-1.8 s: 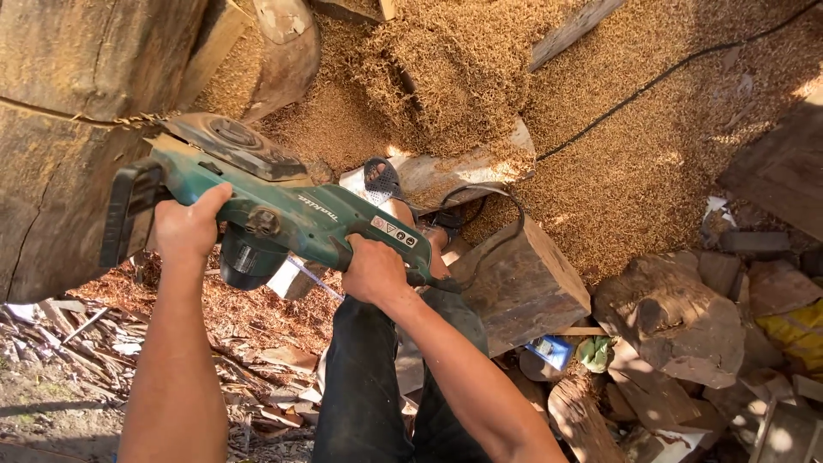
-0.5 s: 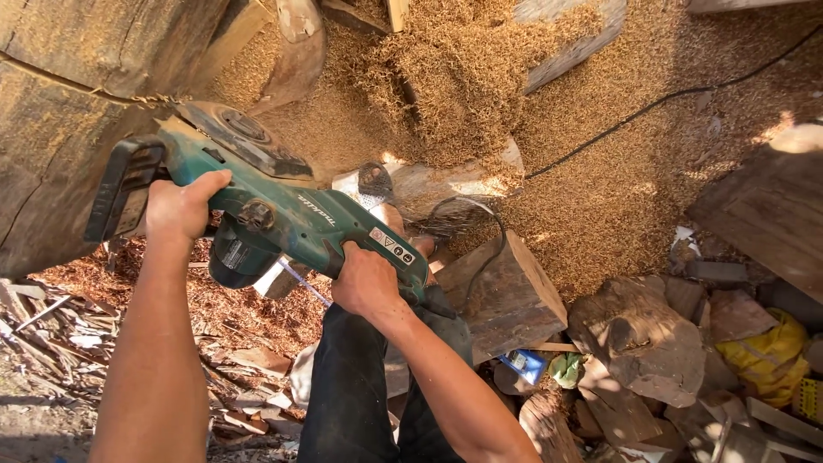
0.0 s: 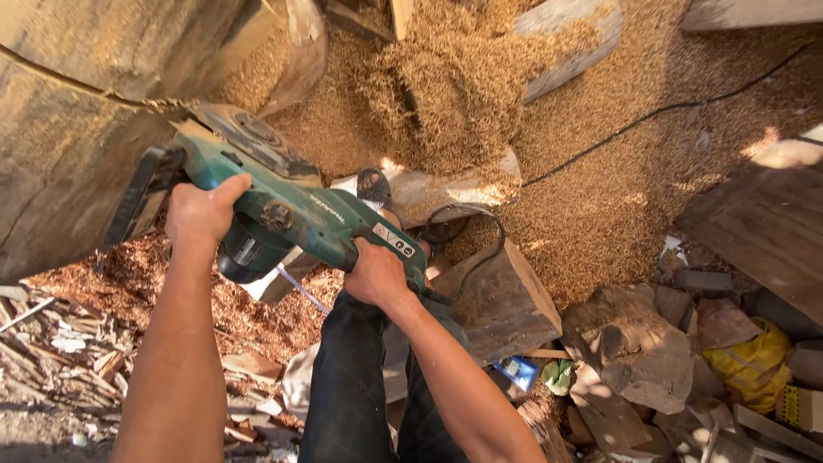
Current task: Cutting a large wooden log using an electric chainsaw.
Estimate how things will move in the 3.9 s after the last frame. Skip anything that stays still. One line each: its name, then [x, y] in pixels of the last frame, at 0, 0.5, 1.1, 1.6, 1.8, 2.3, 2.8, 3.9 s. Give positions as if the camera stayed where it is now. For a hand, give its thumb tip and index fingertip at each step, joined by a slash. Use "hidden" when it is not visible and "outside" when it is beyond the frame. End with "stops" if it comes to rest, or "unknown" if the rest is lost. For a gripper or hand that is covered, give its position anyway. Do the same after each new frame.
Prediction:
green electric chainsaw: [273, 203] [280, 203] [294, 249] [287, 314] [289, 335] [302, 372] [330, 323] [290, 274]
left hand: [248, 180]/[218, 195] [263, 185]/[240, 200] [285, 246]/[285, 268] [260, 319]/[292, 339] [259, 351]/[302, 365] [287, 387]/[313, 396] [315, 333]/[339, 341] [278, 280]/[285, 286]
right hand: [352, 269]/[356, 249] [346, 273]/[361, 243] [364, 285]/[371, 244] [532, 225]/[549, 191] [720, 185]/[699, 165] unknown

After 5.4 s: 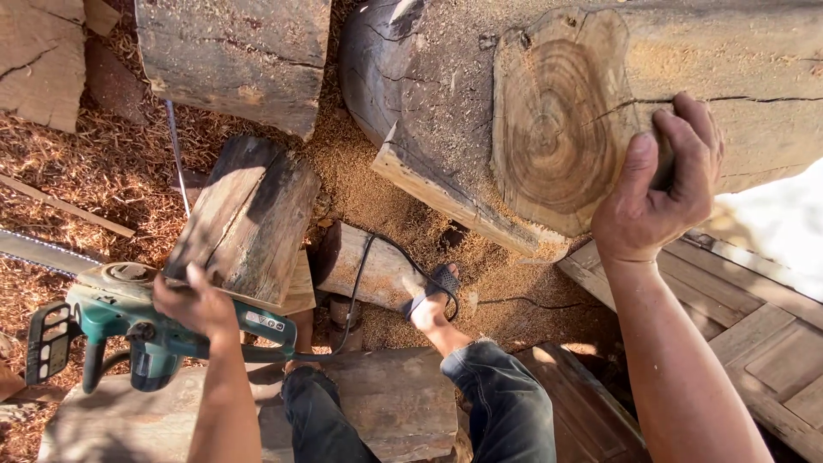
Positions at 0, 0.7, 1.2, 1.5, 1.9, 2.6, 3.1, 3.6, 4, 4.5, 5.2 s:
large cracked log section: [656, 109] [670, 113] [702, 121] [705, 134] [700, 155] [702, 167] [620, 135] [632, 143] [761, 226] [515, 227] [520, 331]
narrow wooden plank: [463, 208] [463, 208] [463, 208] [430, 204] [407, 278] hidden hidden hidden hidden hidden hidden
left hand: [192, 265]/[159, 274] [379, 138]/[362, 106] [490, 174]/[479, 118] [406, 214]/[412, 188] [348, 307]/[334, 284] [527, 193]/[470, 142] [538, 103]/[499, 98] [523, 126]/[466, 104] [810, 113]/outside [542, 260]/[394, 70] [416, 442]/[411, 359]
right hand: [646, 133]/[655, 115] [625, 142]/[634, 124] [588, 152]/[605, 133] [599, 146]/[614, 128] [607, 141]/[622, 122] [632, 174]/[609, 148] [693, 152]/[754, 130] [786, 140]/[797, 149] [607, 453]/[756, 306] [785, 106]/outside outside/[630, 388]

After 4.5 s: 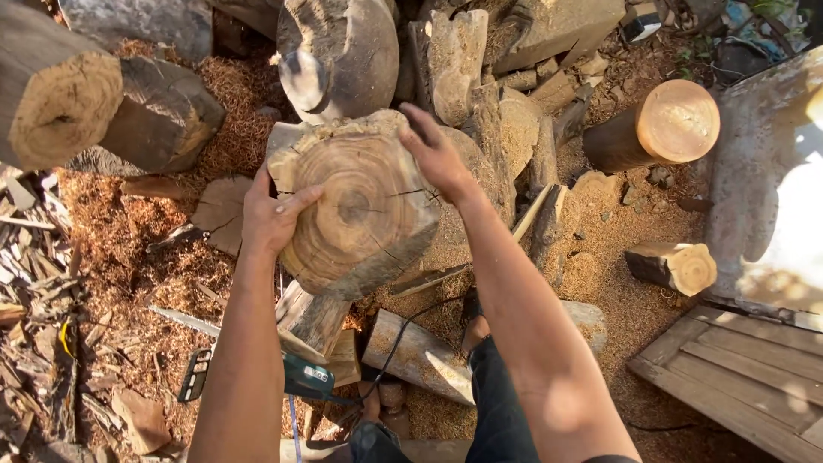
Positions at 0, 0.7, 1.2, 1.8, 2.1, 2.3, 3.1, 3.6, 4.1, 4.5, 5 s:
large cracked log section: [356, 206] [394, 273] [416, 270] [438, 260] [434, 257] [428, 254] [387, 250] [418, 301] [431, 343] [425, 229] [428, 213]
left hand: [323, 189]/[282, 152] [335, 345]/[321, 277] [388, 294]/[365, 229] [406, 257]/[384, 224] [397, 242]/[385, 218] [384, 230]/[373, 209] [324, 242]/[322, 227] [333, 317]/[368, 314] [364, 343]/[385, 344] [396, 274]/[366, 246] [406, 260]/[368, 238]
right hand: [397, 131]/[400, 104] [423, 360]/[465, 302] [468, 310]/[488, 261] [499, 276]/[534, 256] [496, 274]/[534, 254] [491, 268]/[527, 246] [443, 242]/[474, 207] [504, 354]/[496, 318] [485, 292]/[490, 303] [484, 222]/[485, 221] [463, 246]/[482, 219]

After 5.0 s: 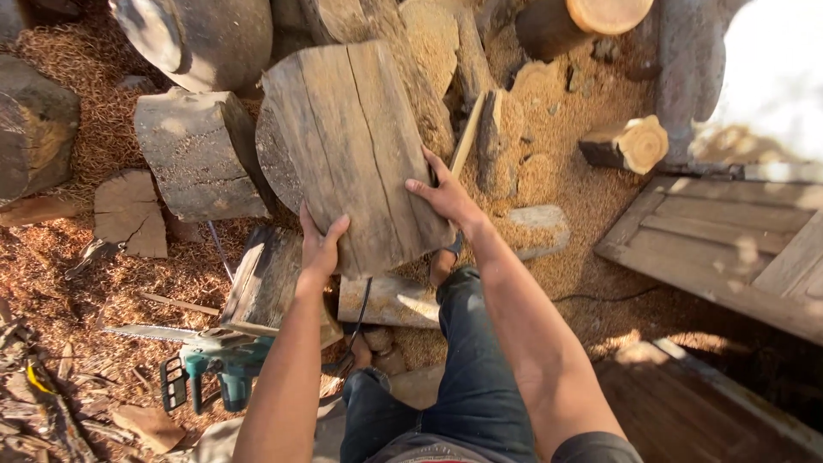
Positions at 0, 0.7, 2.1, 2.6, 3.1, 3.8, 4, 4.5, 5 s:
green electric chainsaw: [231, 356] [231, 356] [231, 356] [249, 377] [311, 413] outside outside [484, 458] [464, 428]
large cracked log section: [358, 157] [363, 183] stops
left hand: [345, 218]/[302, 201] [361, 367]/[341, 335] [263, 384]/[245, 382] [252, 376]/[236, 380] unknown
right hand: [405, 185]/[423, 146] [463, 428]/[467, 422] unknown

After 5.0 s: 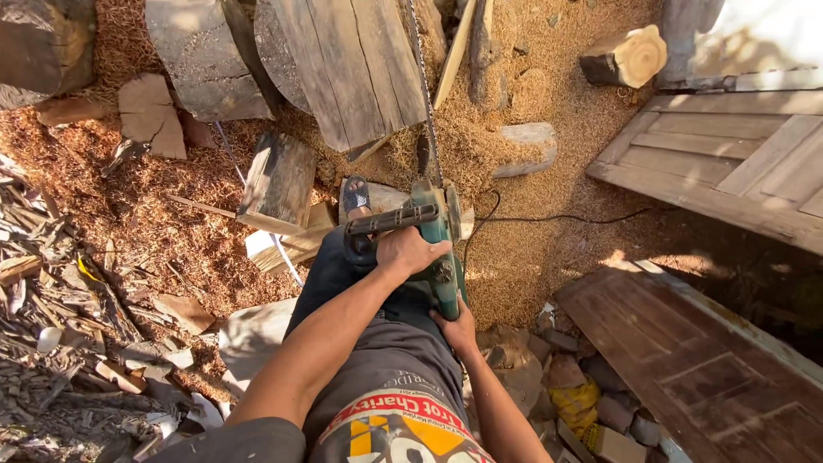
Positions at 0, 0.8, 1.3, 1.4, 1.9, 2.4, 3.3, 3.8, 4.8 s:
green electric chainsaw: [435, 238] [440, 226] [439, 222] [439, 222] [437, 221] [437, 218] [431, 216] [427, 211] [433, 223]
left hand: [450, 247]/[418, 239] [451, 218]/[412, 221] [444, 214]/[406, 221] [443, 214]/[406, 219] [446, 210]/[407, 218] [440, 204]/[400, 215] [413, 219]/[402, 211] [411, 220]/[403, 216] [416, 227]/[404, 225]
right hand: [431, 312]/[448, 290] [445, 290]/[463, 272] [449, 287]/[459, 270] [448, 287]/[458, 271] [448, 290]/[456, 274] [447, 293]/[454, 278] [451, 295]/[452, 280] [450, 291]/[453, 284] [438, 302]/[460, 282]

